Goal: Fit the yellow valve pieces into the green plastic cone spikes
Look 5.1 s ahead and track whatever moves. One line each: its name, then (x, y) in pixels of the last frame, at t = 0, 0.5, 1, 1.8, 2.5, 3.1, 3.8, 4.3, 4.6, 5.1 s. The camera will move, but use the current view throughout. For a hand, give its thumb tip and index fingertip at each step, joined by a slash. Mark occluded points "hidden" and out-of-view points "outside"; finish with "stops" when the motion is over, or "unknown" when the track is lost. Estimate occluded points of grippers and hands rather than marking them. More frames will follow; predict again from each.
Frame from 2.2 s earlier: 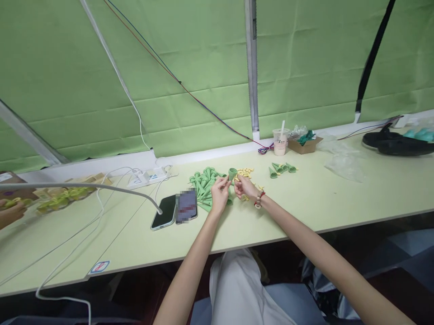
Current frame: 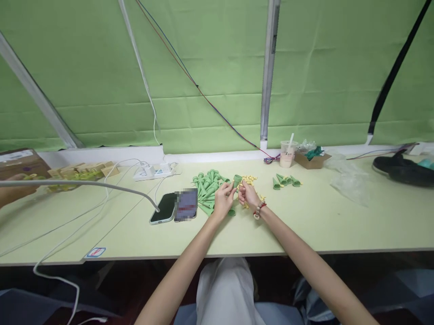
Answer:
green plastic cone spike: (237, 181) (234, 181) (235, 181) (236, 179) (229, 176) stops
small yellow valve piece: hidden hidden hidden hidden hidden hidden hidden (241, 191) (243, 185) (242, 182)
left hand: (236, 188)/(239, 184) (230, 188)/(234, 182) (232, 187)/(236, 184) (235, 187)/(236, 194) (231, 184)/(232, 187) (231, 183)/(233, 188) (230, 183)/(232, 189) (229, 184)/(233, 183) stops
right hand: (242, 178)/(243, 191) (236, 182)/(237, 193) (235, 186)/(236, 196) (241, 179)/(238, 196) (240, 185)/(240, 182) (247, 190)/(241, 186) (238, 195)/(238, 195) (242, 192)/(238, 186) (242, 185)/(241, 183) (241, 180)/(243, 179)

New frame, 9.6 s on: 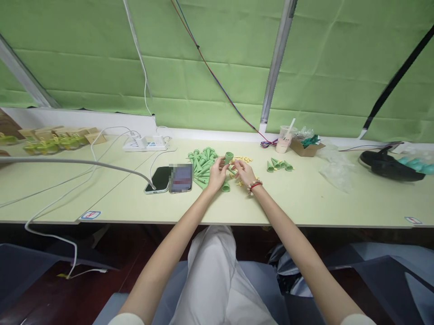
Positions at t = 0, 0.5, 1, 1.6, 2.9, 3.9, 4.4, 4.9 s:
green plastic cone spike: (229, 158) (229, 158) (231, 160) (232, 160) (232, 158) (232, 163) (239, 159) (253, 164)
right hand: (235, 160)/(233, 166) (235, 161)/(234, 165) (238, 159)/(238, 170) (238, 158)/(239, 170) (237, 159)/(237, 169) (235, 158)/(235, 171) (238, 160)/(238, 154) unknown

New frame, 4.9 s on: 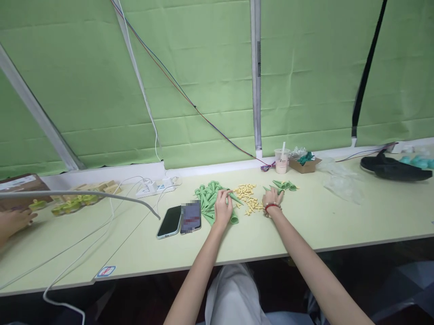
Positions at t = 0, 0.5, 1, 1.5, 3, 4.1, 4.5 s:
green plastic cone spike: (258, 189) (273, 191) stops
green plastic cone spike: (234, 197) (233, 197) (232, 197) (226, 190) (229, 190) stops
small yellow valve piece: hidden hidden (239, 201) (234, 195) (247, 188) (240, 188) (238, 193)
left hand: (229, 196)/(233, 192) (230, 198)/(236, 195) (233, 198)/(236, 196) (232, 193)/(232, 194) (238, 194)/(235, 191) (238, 193)/(231, 190) (240, 198)/(231, 186)

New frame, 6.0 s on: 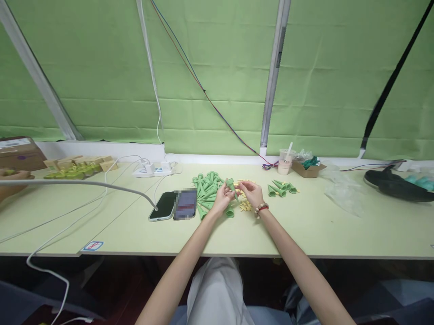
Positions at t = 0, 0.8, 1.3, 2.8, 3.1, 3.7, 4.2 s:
left hand: (239, 191)/(235, 180) (237, 193)/(230, 176) (237, 193)/(238, 182) (237, 191)/(237, 186) (238, 191)/(235, 184) (239, 192)/(237, 186) (240, 191)/(238, 192)
right hand: (239, 184)/(238, 184) (238, 184)/(239, 188) (240, 184)/(242, 190) (243, 181)/(245, 194) (245, 181)/(240, 188) (243, 179)/(243, 192) (243, 184)/(243, 193)

